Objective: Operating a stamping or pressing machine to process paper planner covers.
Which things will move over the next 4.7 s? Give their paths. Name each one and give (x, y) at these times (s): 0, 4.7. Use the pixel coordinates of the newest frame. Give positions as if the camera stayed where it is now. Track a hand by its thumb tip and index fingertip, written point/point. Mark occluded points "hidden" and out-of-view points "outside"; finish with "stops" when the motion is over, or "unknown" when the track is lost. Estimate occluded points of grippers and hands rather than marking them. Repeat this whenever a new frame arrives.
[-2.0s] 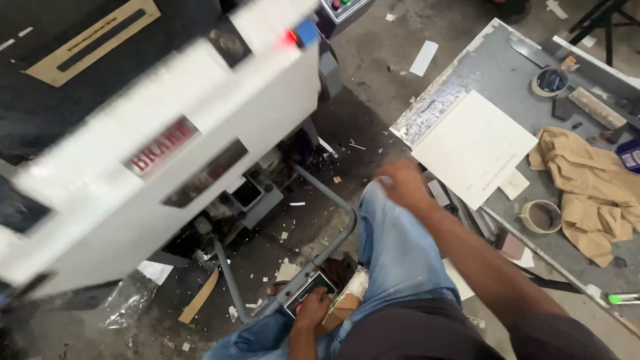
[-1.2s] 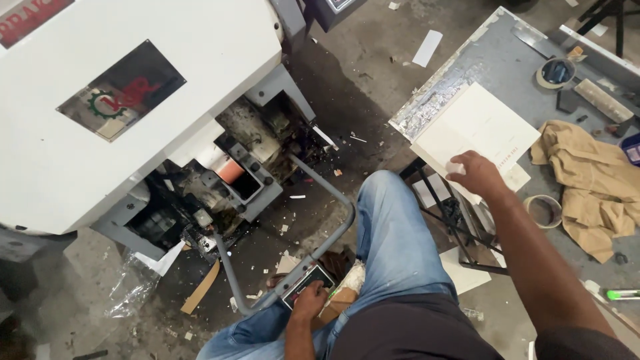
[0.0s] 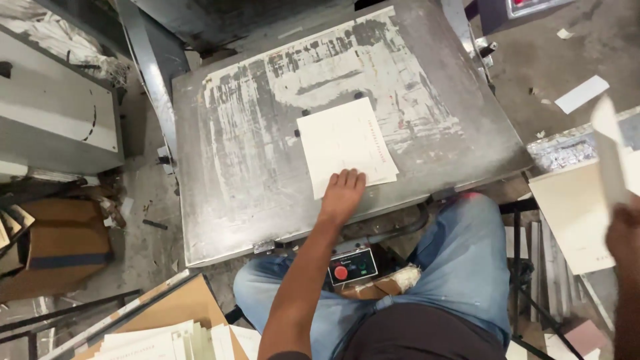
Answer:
cream paper planner cover: (578, 218) (605, 182)

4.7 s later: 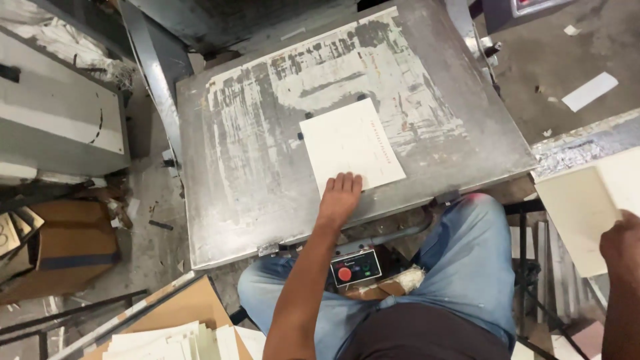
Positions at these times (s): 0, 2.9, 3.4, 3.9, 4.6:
cream paper planner cover: (620, 185) hidden hidden hidden (351, 145)
cream paper planner cover: (580, 220) (580, 220) (598, 212) (609, 213) (636, 178)
right hand: (612, 224)/(608, 220) (520, 216)/(546, 203) (550, 234)/(565, 216) (560, 233)/(573, 216) (623, 217)/(616, 212)

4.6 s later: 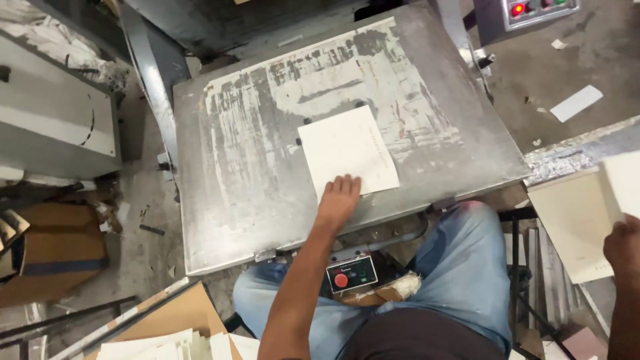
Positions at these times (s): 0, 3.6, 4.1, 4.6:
cream paper planner cover: (624, 185) hidden hidden (346, 151)
cream paper planner cover: (580, 222) (598, 217) (604, 215) (610, 193)
right hand: (613, 224)/(605, 219) (541, 241)/(554, 223) (572, 245)/(572, 239) (603, 231)/(606, 229)

